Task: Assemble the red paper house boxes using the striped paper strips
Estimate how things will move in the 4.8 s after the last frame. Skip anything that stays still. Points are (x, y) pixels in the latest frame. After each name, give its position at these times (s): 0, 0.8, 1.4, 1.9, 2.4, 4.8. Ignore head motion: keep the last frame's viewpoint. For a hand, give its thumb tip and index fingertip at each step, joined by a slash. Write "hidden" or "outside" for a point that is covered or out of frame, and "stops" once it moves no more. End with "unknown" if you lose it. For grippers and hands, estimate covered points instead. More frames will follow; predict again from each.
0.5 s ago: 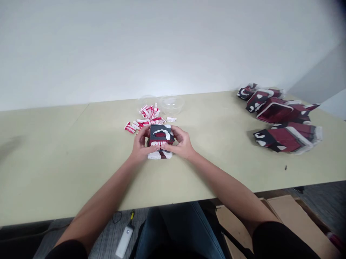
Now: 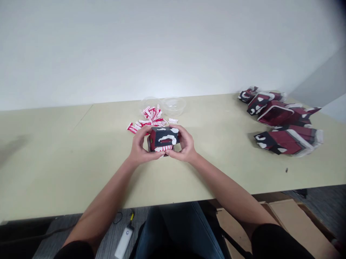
red paper house box: (163, 140) (164, 141) (159, 139) (157, 140) (160, 139) outside
red paper house box: (278, 141) (278, 141) (278, 141) (278, 141) (278, 141) (260, 140)
left hand: (163, 153)/(153, 130) (170, 164)/(158, 134) (170, 152)/(162, 129) (170, 157)/(162, 127) (172, 157)/(162, 125) (162, 143)/(149, 120)
right hand: (165, 151)/(169, 127) (169, 157)/(172, 126) (168, 150)/(169, 124) (168, 151)/(172, 124) (170, 150)/(174, 121) (254, 143)/(282, 141)

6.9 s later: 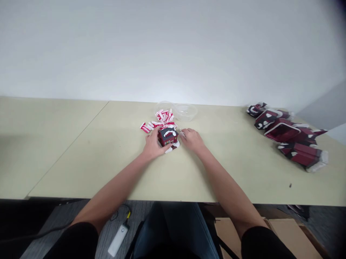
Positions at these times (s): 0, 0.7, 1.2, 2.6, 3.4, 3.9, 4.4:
red and white striped strip: (181, 133) (180, 143) (175, 140) (171, 137) (172, 138) stops
right hand: (182, 135)/(182, 131) (181, 149)/(178, 141) (171, 145)/(177, 136) (169, 140)/(172, 131) (170, 140)/(174, 134) (172, 140)/(173, 136) (168, 141)/(174, 138)

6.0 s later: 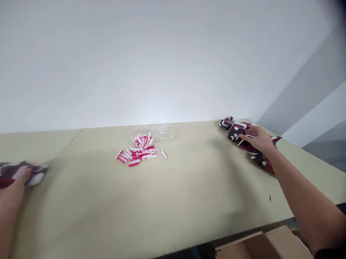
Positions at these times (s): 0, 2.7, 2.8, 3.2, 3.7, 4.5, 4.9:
red paper house box: (263, 161) (263, 161) (263, 161) (263, 161) (264, 179) (160, 170) (148, 172)
red paper house box: (237, 132) (222, 147) (222, 147) (212, 152) stops
red paper house box: (251, 142) (247, 151) (244, 151) (233, 159) stops
red paper house box: hidden (228, 134) (226, 135) (213, 137) stops
right hand: (239, 135)/(246, 128) (248, 130)/(242, 132) (246, 130)/(240, 133) (245, 139)/(249, 138) (267, 179)/(278, 177) (164, 156)/(161, 159) (163, 158)/(162, 158)

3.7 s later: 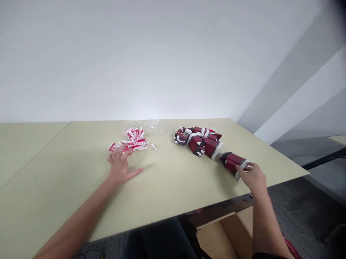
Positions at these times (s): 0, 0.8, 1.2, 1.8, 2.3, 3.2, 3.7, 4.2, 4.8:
red paper house box: (235, 165) (151, 159) (140, 161) (137, 156) (138, 158) (140, 160) (139, 160) (140, 163) (141, 166)
red and white striped strip: (154, 146) (154, 146) (154, 146) (154, 144) (143, 157) (141, 157) (140, 157) (138, 162) (141, 167)
left hand: (142, 165)/(133, 148) (134, 178)/(130, 148) (140, 167)/(133, 152) (138, 162)/(127, 147) (141, 162)/(131, 149) (142, 165)/(132, 149) (142, 166)/(133, 150) (141, 166)/(133, 151) (140, 169)/(134, 153)
right hand: (236, 165)/(245, 164) (154, 147)/(151, 149) (153, 150)/(152, 149) (157, 145)/(156, 143) (143, 157)/(143, 155) (145, 158)/(144, 159) (146, 158)/(143, 159) (143, 161)/(141, 163) (141, 166)/(144, 153)

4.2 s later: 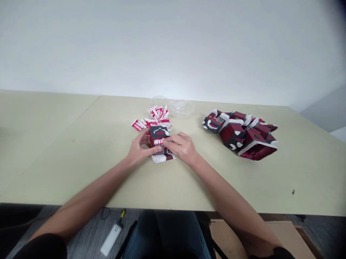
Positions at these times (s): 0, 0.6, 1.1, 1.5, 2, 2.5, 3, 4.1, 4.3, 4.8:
red paper house box: (161, 143) (162, 147) (97, 140) (29, 132) (34, 138) hidden hidden hidden hidden hidden
red paper house box: (212, 121) (212, 121) (212, 121) (212, 120) (194, 129) (152, 144) (149, 137) (155, 136) stops
red and white striped strip: (159, 142) (162, 148) hidden hidden hidden hidden hidden hidden hidden hidden
red and white striped strip: hidden hidden hidden hidden hidden (168, 131) (168, 127) (159, 139) stops
right hand: (165, 142)/(162, 144) (163, 148)/(166, 134) (185, 131)/(193, 120) (209, 131)/(213, 124) (195, 125)/(204, 130) (173, 132)/(174, 132) (174, 130)/(175, 132) (164, 133)/(163, 139) (165, 134)/(167, 139) (165, 139)/(163, 139)

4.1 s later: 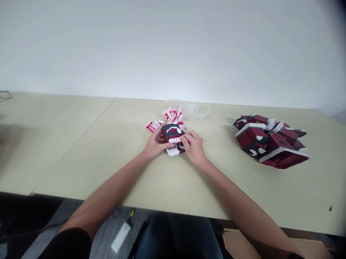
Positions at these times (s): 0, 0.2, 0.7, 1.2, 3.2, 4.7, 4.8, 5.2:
red paper house box: (174, 138) (174, 138) (174, 138) (174, 138) (11, 124) stops
red paper house box: (251, 140) (251, 140) (251, 140) (251, 140) (251, 140) hidden (196, 137) (153, 124)
left hand: (175, 145)/(167, 123) (176, 144)/(168, 124) (176, 144)/(171, 128) (176, 145)/(169, 125) (122, 118)/(103, 110) (172, 154)/(170, 134) (175, 159)/(176, 141) (157, 129)/(143, 117)
right hand: (181, 135)/(179, 140) (181, 136)/(182, 141) (182, 141)/(180, 141) (182, 140)/(178, 141) (202, 130)/(202, 126) unknown

